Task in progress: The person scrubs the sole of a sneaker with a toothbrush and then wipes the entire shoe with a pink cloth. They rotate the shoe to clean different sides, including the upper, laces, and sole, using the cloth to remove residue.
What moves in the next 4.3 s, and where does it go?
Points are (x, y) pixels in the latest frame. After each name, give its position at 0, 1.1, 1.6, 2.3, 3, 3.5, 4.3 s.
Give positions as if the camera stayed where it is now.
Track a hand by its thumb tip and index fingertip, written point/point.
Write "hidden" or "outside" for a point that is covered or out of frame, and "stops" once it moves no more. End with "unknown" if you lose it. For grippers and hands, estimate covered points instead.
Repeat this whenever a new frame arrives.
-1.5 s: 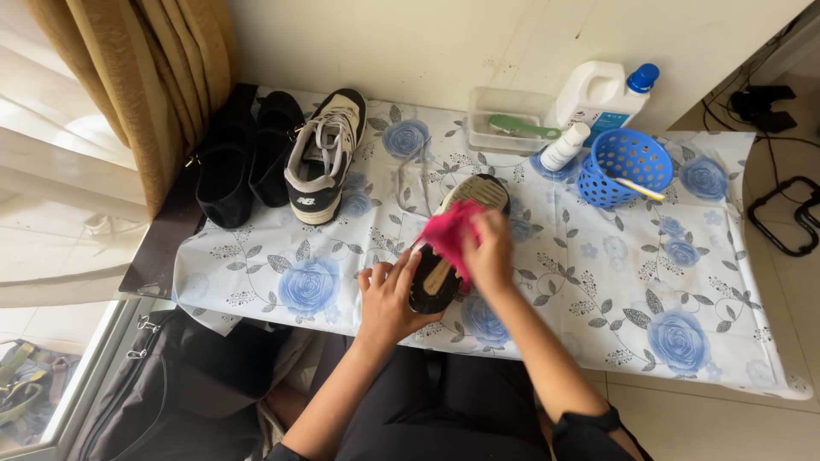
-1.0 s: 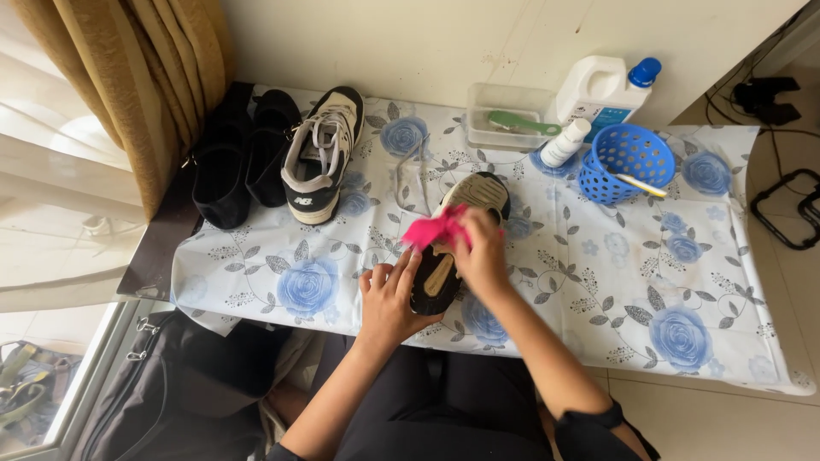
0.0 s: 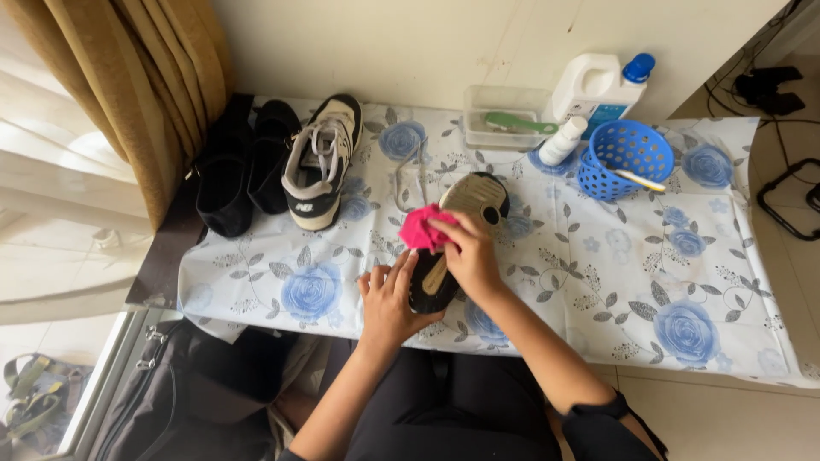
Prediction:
black and white sneaker: (459, 239) (457, 240) (449, 238) (446, 264) (445, 253) (441, 261) (437, 241)
pink cloth: (427, 228) (463, 227) (458, 242) (539, 227) (532, 199) (494, 199) (533, 249)
left hand: (447, 312)/(413, 254) (447, 311)/(413, 255) (439, 296)/(399, 246) (392, 246)/(374, 251) (448, 295)/(430, 246) (450, 297)/(434, 248) (412, 251)/(407, 225)
right hand: (447, 237)/(428, 223) (485, 253)/(475, 237) (474, 252)/(472, 239) (555, 234)/(559, 217) (541, 213)/(539, 194) (514, 218)/(498, 202) (540, 258)/(541, 242)

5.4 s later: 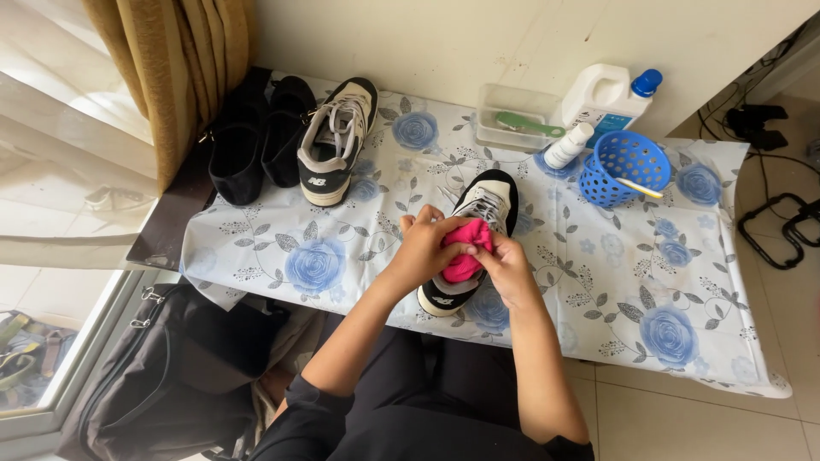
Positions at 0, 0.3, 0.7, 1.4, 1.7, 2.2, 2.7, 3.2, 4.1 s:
pink cloth: (465, 247) (490, 250) (503, 193) (553, 262) (522, 240) (457, 322) (509, 275) (445, 222) (488, 159)
left hand: (477, 254)/(472, 225) (469, 243)/(470, 234) (474, 302)/(466, 289) (472, 297)/(457, 271) (465, 299)/(451, 280) (409, 268)/(415, 248) (463, 324)/(442, 260) (466, 298)/(457, 297) (471, 298)/(445, 269)
right hand: (465, 246)/(467, 243) (498, 240)/(501, 228) (503, 214)/(499, 203) (537, 271)/(544, 257) (515, 252)/(516, 238) (464, 331)/(448, 332) (514, 301)/(506, 275) (479, 236)/(458, 228) (512, 174)/(489, 150)

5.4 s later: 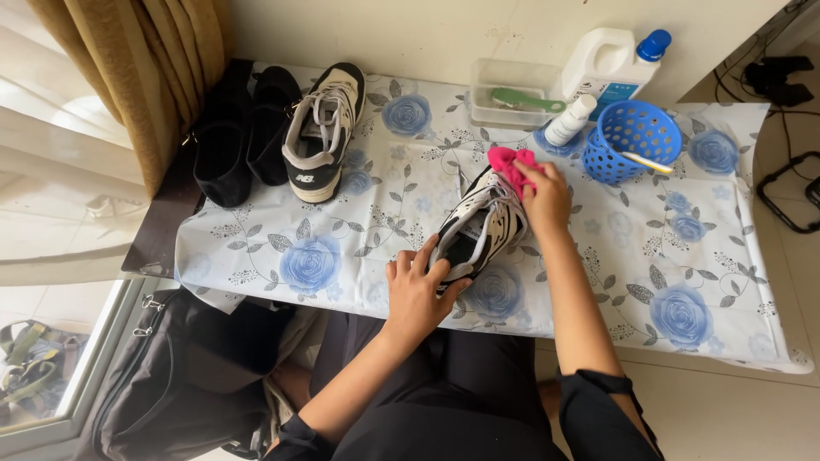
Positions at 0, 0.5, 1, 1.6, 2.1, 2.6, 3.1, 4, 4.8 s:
black and white sneaker: (483, 228) (482, 227) (481, 216) (482, 216) (427, 199) (430, 220) (451, 200) (425, 212) (436, 245)
pink cloth: (512, 166) (493, 158) (535, 185) (523, 222) (526, 231) (512, 235) (512, 235) (512, 235) (458, 181)
left hand: (468, 280)/(443, 277) (469, 278)/(442, 276) (467, 274)/(439, 274) (467, 275)/(440, 276) (438, 257)/(419, 271) (394, 249)/(391, 239) (329, 178)/(304, 148) (431, 275)/(391, 222) (430, 299)/(419, 231)
right hand: (527, 184)/(515, 162) (513, 169)/(491, 159) (535, 205)/(536, 182) (519, 247)/(520, 230) (519, 251)/(532, 227) (431, 293)/(447, 274) (481, 281)/(498, 261) (521, 247)/(539, 229) (487, 194)/(464, 181)

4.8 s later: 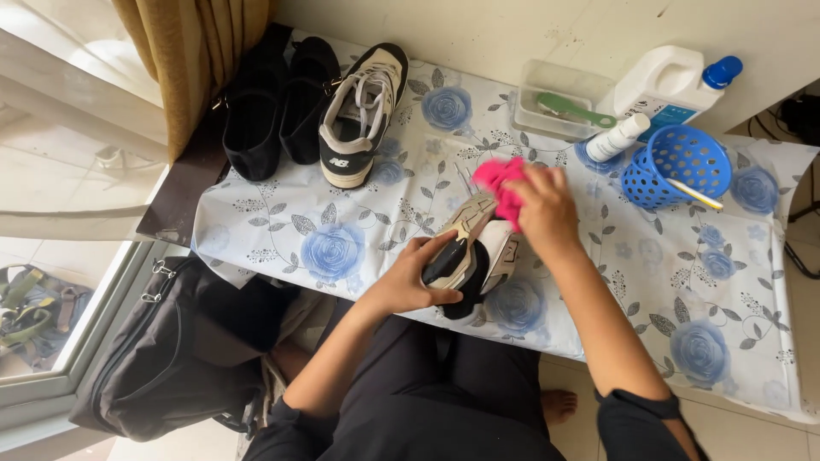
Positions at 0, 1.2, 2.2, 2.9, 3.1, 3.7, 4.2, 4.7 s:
black and white sneaker: (474, 250) (510, 238) (507, 237) (508, 236) (507, 232) (503, 233) (500, 229) (501, 244)
pink cloth: (502, 184) (478, 244) (475, 230) (540, 179) (579, 172) (631, 238) (631, 238) (529, 181)
left hand: (462, 304)/(454, 231) (483, 299)/(441, 222) (477, 295)/(416, 222) (477, 298)/(424, 215) (475, 294)/(423, 213) (476, 294)/(428, 214) (473, 269)/(406, 195) (468, 267)/(405, 217)
right hand: (528, 201)/(507, 185) (495, 263)/(487, 237) (489, 248)/(468, 243) (551, 183)/(529, 169) (578, 183)/(578, 157) (495, 198)/(497, 198) (648, 260)/(695, 232) (539, 206)/(531, 186)

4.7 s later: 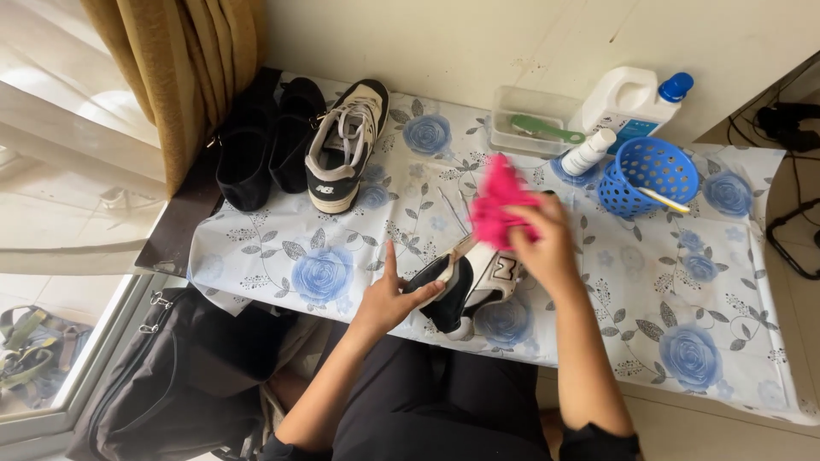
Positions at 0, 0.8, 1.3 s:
black and white sneaker: (480, 266) (480, 244) (468, 252)
pink cloth: (502, 205) (532, 192) (504, 193)
left hand: (449, 290)/(389, 246) (451, 259)/(463, 230) (431, 247)/(428, 244)
right hand: (516, 228)/(505, 210) (561, 208)/(550, 187) (524, 216)/(508, 192)

